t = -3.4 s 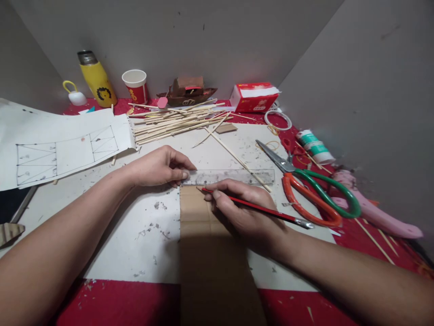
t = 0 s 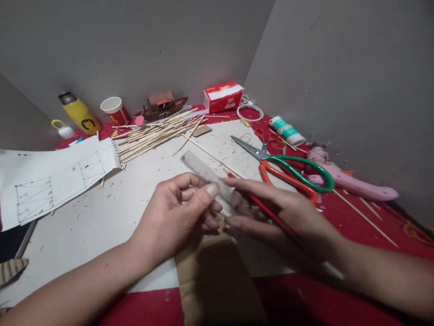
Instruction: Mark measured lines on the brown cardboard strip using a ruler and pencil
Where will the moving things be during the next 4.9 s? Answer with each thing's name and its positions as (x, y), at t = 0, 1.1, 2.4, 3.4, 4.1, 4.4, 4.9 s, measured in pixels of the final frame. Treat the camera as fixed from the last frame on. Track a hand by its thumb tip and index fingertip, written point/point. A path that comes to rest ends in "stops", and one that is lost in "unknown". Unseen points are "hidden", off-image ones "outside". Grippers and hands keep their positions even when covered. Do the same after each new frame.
clear plastic ruler: (218, 187) (221, 224) (204, 254) (195, 254) (193, 255) (193, 258) (193, 258)
red and black pencil: (278, 220) (275, 222) (233, 248) (233, 249) (232, 245) (232, 245) (288, 220)
brown cardboard strip: (210, 263) (210, 263) (209, 250) (210, 248) (214, 252) stops
left hand: (228, 187)/(215, 201) (230, 216)/(208, 203) (216, 272)/(198, 216) (203, 276)/(189, 217) (188, 250)/(184, 208) (191, 253)/(185, 208) (187, 250)/(182, 208)
right hand: (225, 215)/(221, 184) (224, 215)/(217, 199) (222, 239)/(202, 210) (222, 238)/(202, 210) (215, 241)/(202, 211) (216, 244)/(200, 210) (232, 219)/(212, 207)

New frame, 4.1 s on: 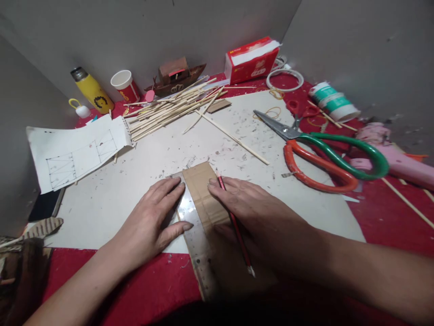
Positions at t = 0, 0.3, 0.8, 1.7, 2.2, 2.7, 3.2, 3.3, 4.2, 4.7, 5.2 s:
red and black pencil: (235, 224) (235, 223) (301, 201) (249, 175) (249, 178) (249, 182) (250, 180) (252, 179) (255, 182) (253, 187) (284, 199)
left hand: (190, 224)/(189, 186) (193, 227)/(190, 186) (189, 224)/(187, 186) (195, 232)/(187, 182) (195, 232)/(189, 183) (195, 230)/(189, 180) (193, 229)/(185, 173) (194, 229)/(188, 180) (194, 227)/(191, 184) (194, 227)/(190, 184) (195, 224)/(184, 175)
right hand: (218, 219)/(207, 190) (219, 221)/(205, 189) (236, 197)/(215, 185) (202, 191)/(204, 190) (200, 194)/(204, 193) (199, 193)/(203, 194) (198, 197)/(205, 194) (199, 200)/(207, 197) (201, 197)/(206, 201) (200, 198)/(203, 203) (213, 179)/(204, 183)

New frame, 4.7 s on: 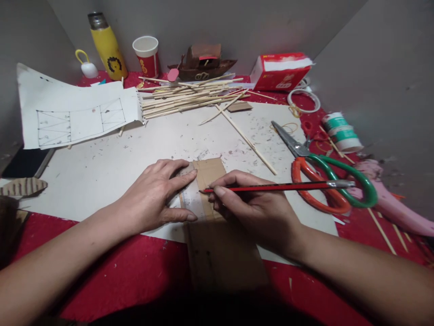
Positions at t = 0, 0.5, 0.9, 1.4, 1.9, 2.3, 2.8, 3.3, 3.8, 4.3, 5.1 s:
clear plastic ruler: (195, 214) (199, 212) (198, 215) (209, 225) (168, 159) (185, 157) (192, 152) (192, 151) (191, 147) stops
red and black pencil: (275, 187) (315, 204) (276, 212) (278, 197) (297, 192) (290, 202) (291, 204) (258, 200) (235, 198) (234, 198) (239, 198)
brown cardboard strip: (217, 224) (217, 224) (216, 222) (214, 222) (211, 219) (205, 216) (208, 215) (207, 216) (202, 216) stops
left hand: (195, 217)/(199, 174) (197, 214)/(195, 163) (189, 203)/(195, 164) (182, 222)/(178, 213) (170, 164)/(164, 171) (191, 166)/(177, 165) (185, 159)/(182, 151) (190, 189)/(194, 163) (184, 180)/(193, 159) (184, 181)/(189, 149) (185, 180)/(189, 153)
right hand: (212, 188)/(213, 194) (236, 171)/(222, 174) (226, 181)/(217, 176) (229, 168)/(220, 166) (246, 159)/(235, 161) (238, 168)/(228, 169) (239, 169)/(229, 167) (223, 183)/(218, 162) (213, 190)/(208, 164) (213, 190)/(208, 164) (214, 191)/(213, 164)

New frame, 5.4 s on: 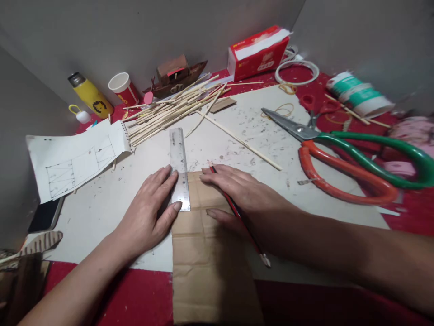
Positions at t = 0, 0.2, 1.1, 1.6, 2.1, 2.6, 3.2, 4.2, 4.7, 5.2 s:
left hand: (178, 204)/(177, 174) (178, 203)/(178, 173) (186, 185)/(178, 158) (183, 168)/(177, 156) (179, 179)/(168, 181) (177, 171)/(174, 168) (180, 169)/(172, 162) (177, 168)/(173, 162) (177, 188)/(180, 176) (202, 228)/(190, 196)

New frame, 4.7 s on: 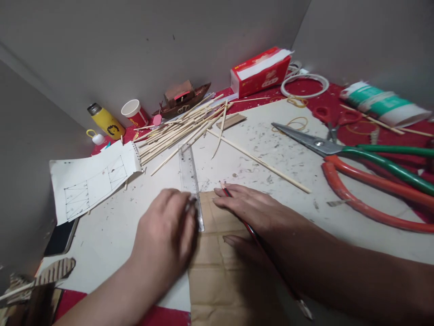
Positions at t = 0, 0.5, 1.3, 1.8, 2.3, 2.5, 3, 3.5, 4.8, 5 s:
red and black pencil: (261, 246) (261, 247) (263, 242) (303, 225) (291, 235) (289, 237) (292, 239) (291, 238) (289, 231) (291, 232)
left hand: (191, 212)/(194, 197) (222, 259)/(205, 220) (211, 267)/(203, 218) (209, 269)/(201, 220) stops
right hand: (228, 234)/(214, 202) (227, 233)/(214, 202) (229, 232)/(215, 198) (223, 227)/(209, 232) (221, 235)/(219, 245) (222, 236)/(220, 246) (225, 236)/(223, 246) (224, 236)/(222, 246) (226, 235)/(224, 246) (226, 234)/(226, 246)

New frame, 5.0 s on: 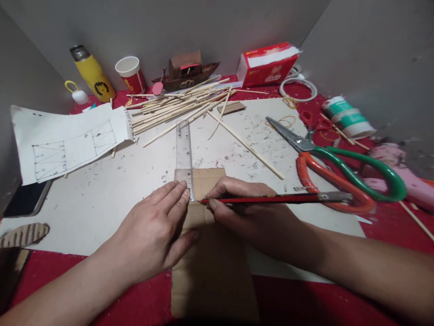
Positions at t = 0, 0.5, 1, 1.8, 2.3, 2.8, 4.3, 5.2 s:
clear plastic ruler: (184, 160) (185, 159) (187, 159) (199, 158) stops
red and black pencil: (273, 199) (320, 182) (313, 197) (297, 187) (302, 185) (304, 184) (317, 180) (314, 181)
left hand: (194, 231)/(191, 194) (194, 233)/(190, 193) (197, 237)/(194, 194) (214, 244)/(209, 193) (210, 231)/(211, 191) stops
right hand: (215, 202)/(214, 211) (236, 168)/(226, 166) (249, 166)/(230, 157) (245, 164)/(226, 155) (245, 163)/(227, 155) (246, 160)/(227, 155) (255, 153)/(232, 151) (252, 156)/(230, 155)

